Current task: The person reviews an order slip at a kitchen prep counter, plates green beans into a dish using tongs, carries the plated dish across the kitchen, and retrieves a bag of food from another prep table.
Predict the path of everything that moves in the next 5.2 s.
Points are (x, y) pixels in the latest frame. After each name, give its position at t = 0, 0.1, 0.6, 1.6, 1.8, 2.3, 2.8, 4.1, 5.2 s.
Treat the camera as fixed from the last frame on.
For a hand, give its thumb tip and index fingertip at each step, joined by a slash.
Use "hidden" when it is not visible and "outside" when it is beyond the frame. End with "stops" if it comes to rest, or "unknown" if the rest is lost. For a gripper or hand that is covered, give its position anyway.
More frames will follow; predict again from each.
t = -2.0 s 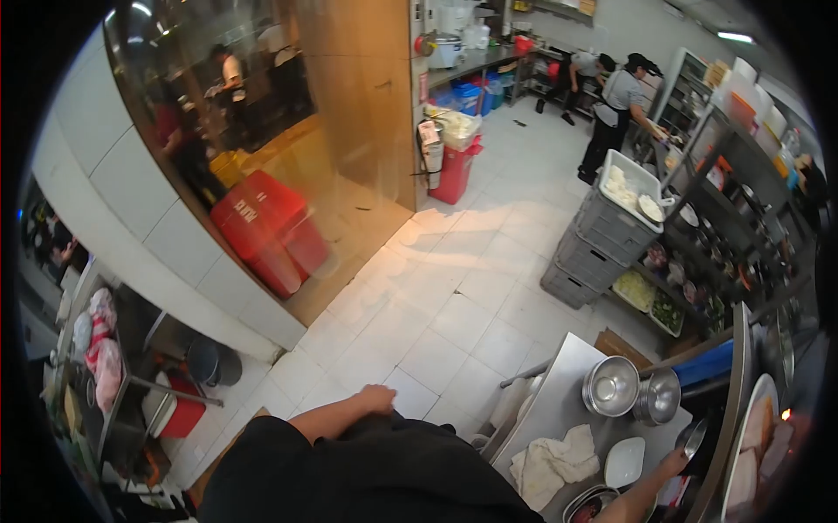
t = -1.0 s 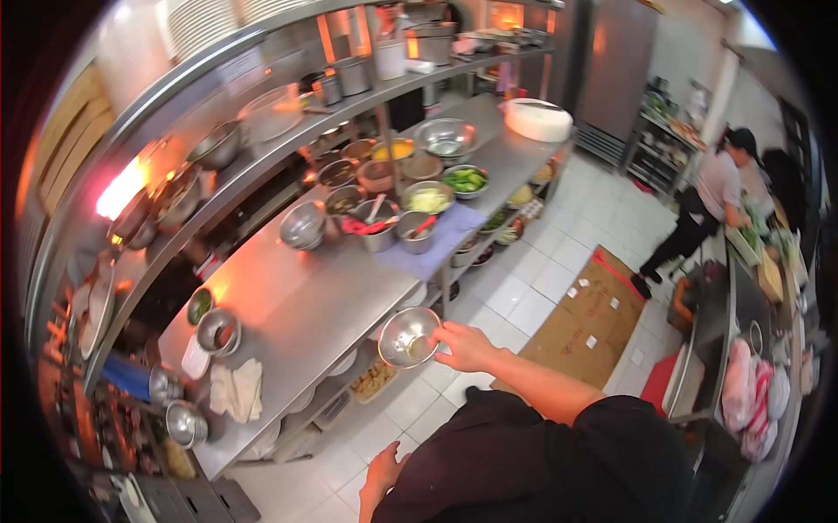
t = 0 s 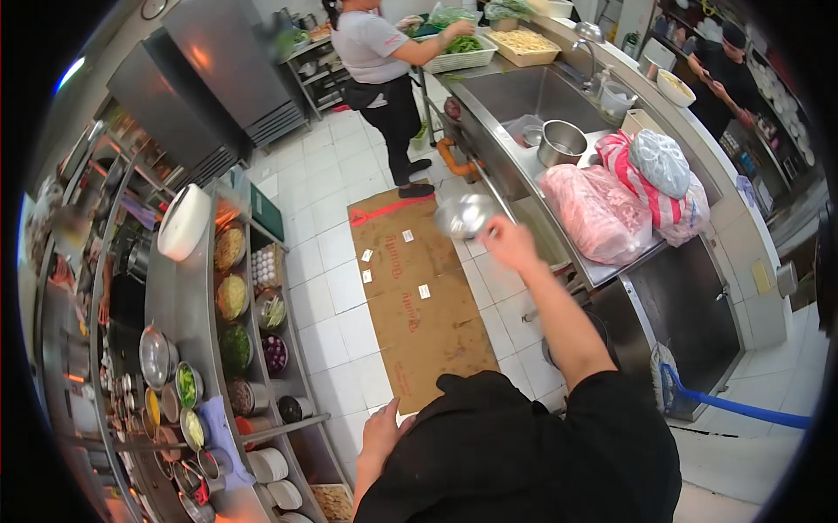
small steel bowl with food residue: (465, 216) (510, 160) (568, 134) stops
left hand: (413, 417)/(395, 396) (416, 412)/(398, 392) (417, 407)/(398, 393) outside outside outside outside outside outside
right hand: (482, 233)/(491, 228) (520, 180)/(527, 178) (503, 249)/(507, 231) (377, 406)/(381, 404) (363, 469)/(360, 462) (353, 498)/(352, 490) outside outside outside

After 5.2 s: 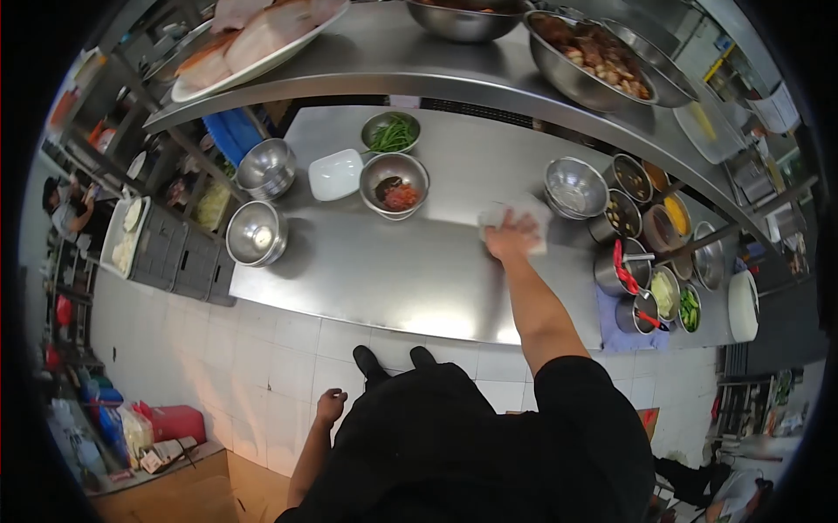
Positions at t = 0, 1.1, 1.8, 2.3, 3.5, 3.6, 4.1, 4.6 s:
white wiping cloth: (513, 226) (250, 293) (419, 284) (419, 286) (427, 284) stops
empty steel mixing bowl: (255, 233) (255, 233) (255, 233) (255, 231) outside outside (434, 412) (245, 239)
left hand: (346, 391)/(340, 389) (349, 455)/(353, 460) (216, 261)/(219, 271) (218, 241)/(214, 244) (487, 514)/(507, 499) (478, 502)/(497, 488) (401, 432)/(399, 418) (296, 457)/(296, 461)
right hand: (490, 228)/(511, 209) (254, 312)/(228, 305) (395, 312)/(393, 280) (396, 311)/(397, 278) outside outside (438, 451)/(448, 443) (232, 316)/(231, 276)

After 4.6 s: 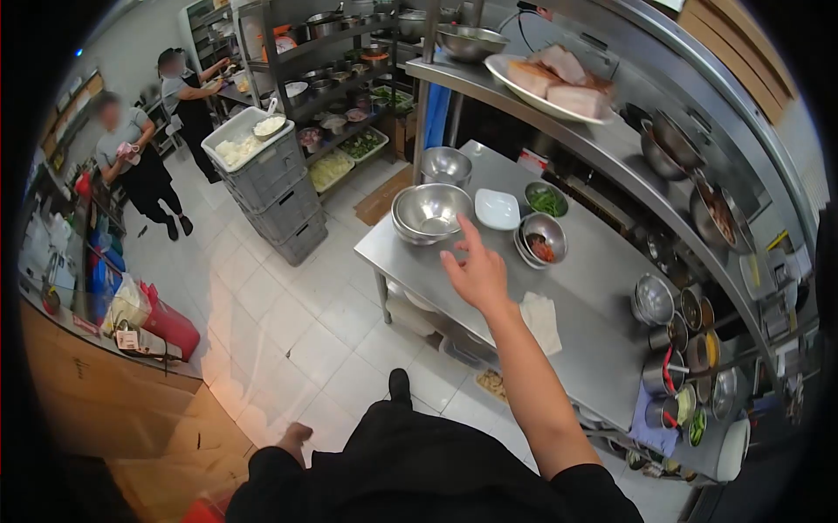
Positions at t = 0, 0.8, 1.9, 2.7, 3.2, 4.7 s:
white wiping cloth: (540, 323) (540, 331) (613, 365) (609, 369) (609, 365) (610, 376)
left hand: (314, 426)/(309, 429) (373, 334)/(367, 336) (454, 386)/(443, 383) (458, 388)/(442, 386) (649, 223)/(659, 211) (640, 194)/(650, 172)
right hand: (447, 256)/(461, 228) (523, 331)/(546, 312) (607, 371)/(628, 363) (603, 374)/(624, 365) (601, 372)/(622, 364) outside

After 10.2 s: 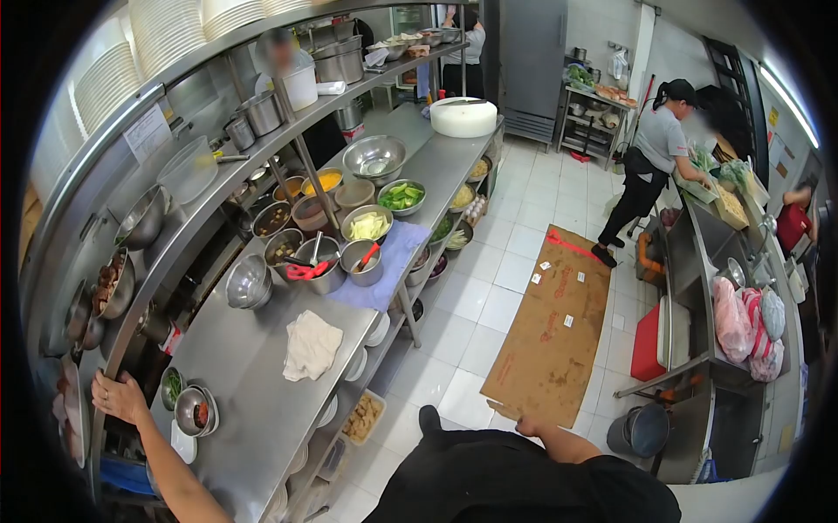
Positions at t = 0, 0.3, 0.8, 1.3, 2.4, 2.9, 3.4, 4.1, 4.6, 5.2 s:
left hand: (115, 371)/(95, 366) (114, 372)/(95, 365) (114, 372)/(95, 365) (114, 373)/(95, 365) (116, 369)/(95, 365) (116, 372)/(94, 366) (118, 374)/(93, 368) (123, 384)/(93, 371) (124, 387)/(96, 370) (118, 376)/(95, 367)
right hand: (516, 426)/(518, 424) (510, 424)/(511, 422) (518, 431)/(520, 431) (505, 430)/(507, 428) (501, 431)/(505, 432) (497, 428)/(501, 428) (501, 437)/(506, 433) (511, 434)/(514, 433) (521, 432)/(520, 431) (513, 428)/(513, 433)

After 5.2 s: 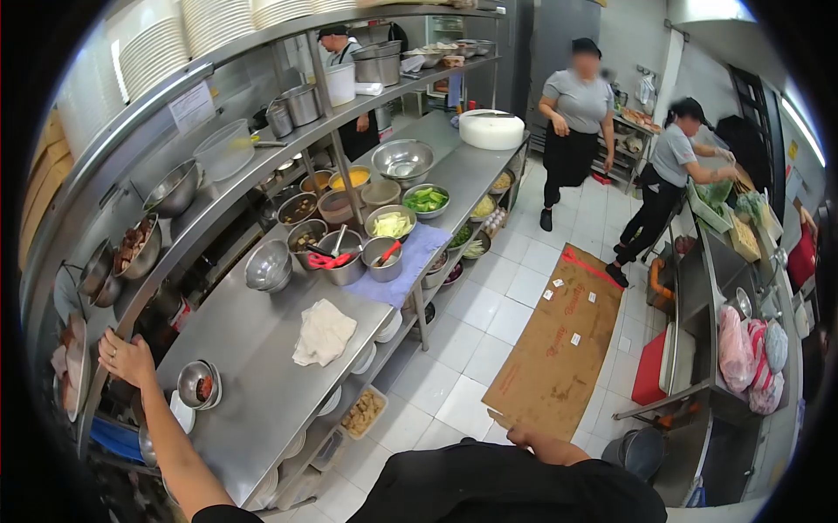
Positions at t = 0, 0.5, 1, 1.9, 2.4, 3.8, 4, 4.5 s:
small steel bowl for green beans: (130, 401) (130, 401) (130, 401) hidden hidden (112, 423) stops
left hand: (129, 337)/(106, 324) (125, 345)/(102, 333) (140, 360)/(114, 346) unknown
right hand: (511, 435)/(511, 440) (396, 316)/(414, 308) (355, 310)/(379, 301) unknown

